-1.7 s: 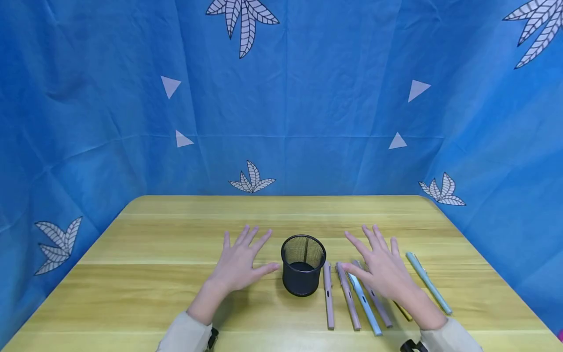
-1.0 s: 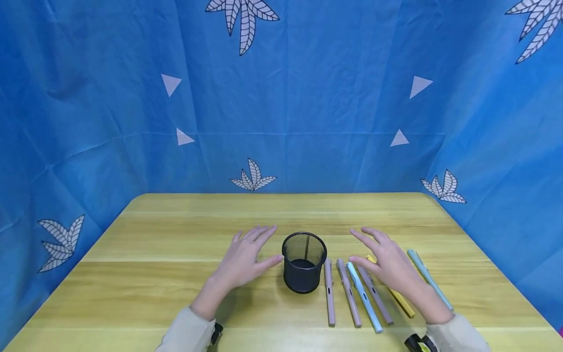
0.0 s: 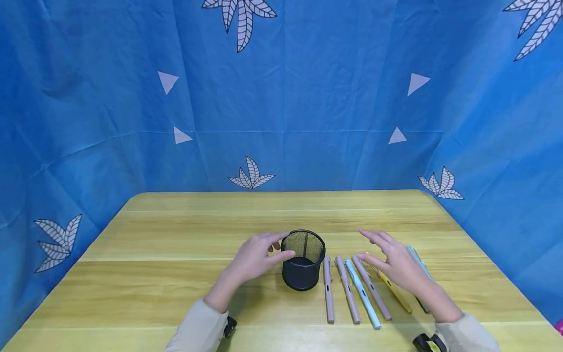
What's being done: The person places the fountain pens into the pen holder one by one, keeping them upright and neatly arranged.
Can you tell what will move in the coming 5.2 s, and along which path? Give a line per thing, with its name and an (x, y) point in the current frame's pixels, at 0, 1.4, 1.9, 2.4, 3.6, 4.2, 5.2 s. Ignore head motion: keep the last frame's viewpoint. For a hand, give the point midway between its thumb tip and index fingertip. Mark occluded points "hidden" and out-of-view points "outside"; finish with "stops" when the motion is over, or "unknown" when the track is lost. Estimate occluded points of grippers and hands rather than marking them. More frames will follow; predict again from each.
right hand: (360, 241) (386, 244) (395, 243) (404, 246) (418, 254) (416, 257) (416, 261)

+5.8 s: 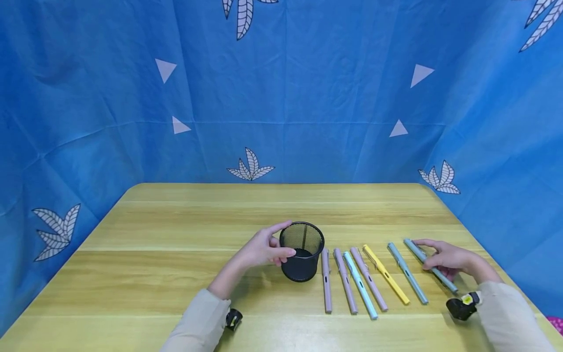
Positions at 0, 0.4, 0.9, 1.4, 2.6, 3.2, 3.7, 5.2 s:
gray-blue fountain pen: (430, 265) (427, 263) (422, 253) (409, 246) (383, 236) (372, 231) (360, 229) (345, 227)
right hand: (417, 253) (417, 250) (414, 242) (402, 230) (376, 222) (366, 214) (358, 210) (348, 206)

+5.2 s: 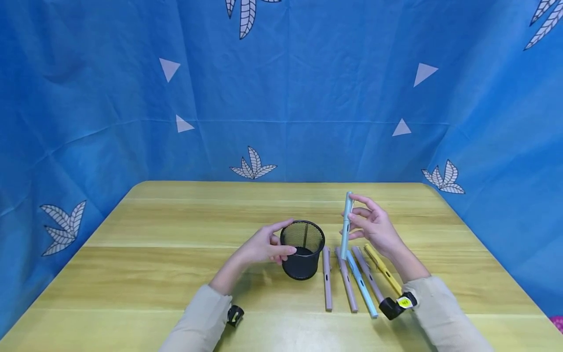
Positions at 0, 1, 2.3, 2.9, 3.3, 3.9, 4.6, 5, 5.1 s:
gray-blue fountain pen: (346, 226) (332, 222) (313, 222) (308, 227) (306, 232) (303, 237) (299, 244) stops
right hand: (349, 205) (338, 198) (322, 198) (316, 201) (313, 204) (309, 209) (304, 217) stops

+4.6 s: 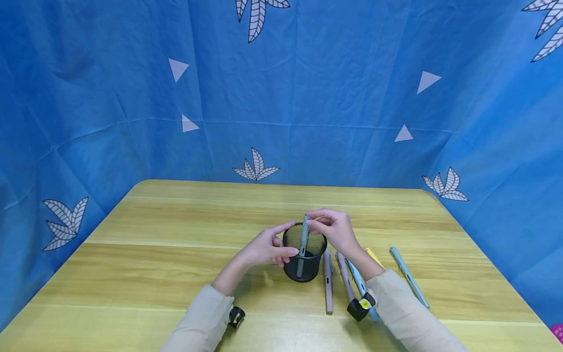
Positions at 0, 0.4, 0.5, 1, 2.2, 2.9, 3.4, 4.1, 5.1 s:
right hand: (308, 218) (307, 219) (307, 219) (304, 217) (308, 215) (323, 219) (334, 221) (349, 227) (375, 238)

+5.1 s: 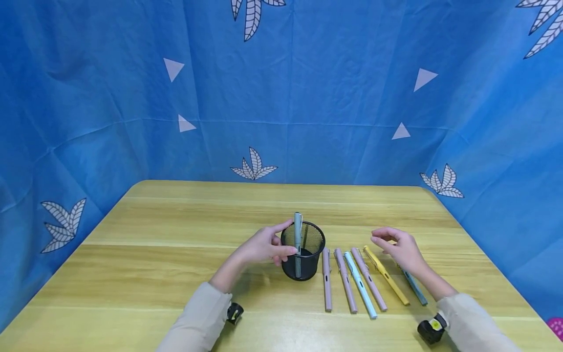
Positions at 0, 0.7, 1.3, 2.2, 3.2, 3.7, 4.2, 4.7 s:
gray-blue fountain pen: (407, 275) (407, 275) (407, 275) (407, 275) (408, 274) (407, 274) (406, 273) (398, 264)
right hand: (372, 235) (381, 238) (388, 241) (395, 248) (392, 252) (392, 253) (392, 251) (389, 241)

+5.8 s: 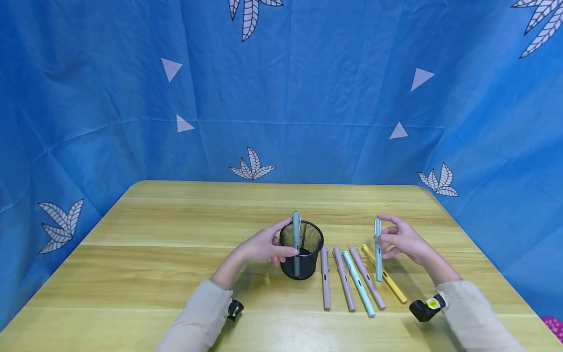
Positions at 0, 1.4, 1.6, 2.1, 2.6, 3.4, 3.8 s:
gray-blue fountain pen: (378, 249) (360, 237) (358, 235) (356, 234) (350, 230) (341, 224) (337, 220)
right hand: (378, 226) (362, 212) (359, 212) (357, 209) (355, 207) (351, 200) (348, 198)

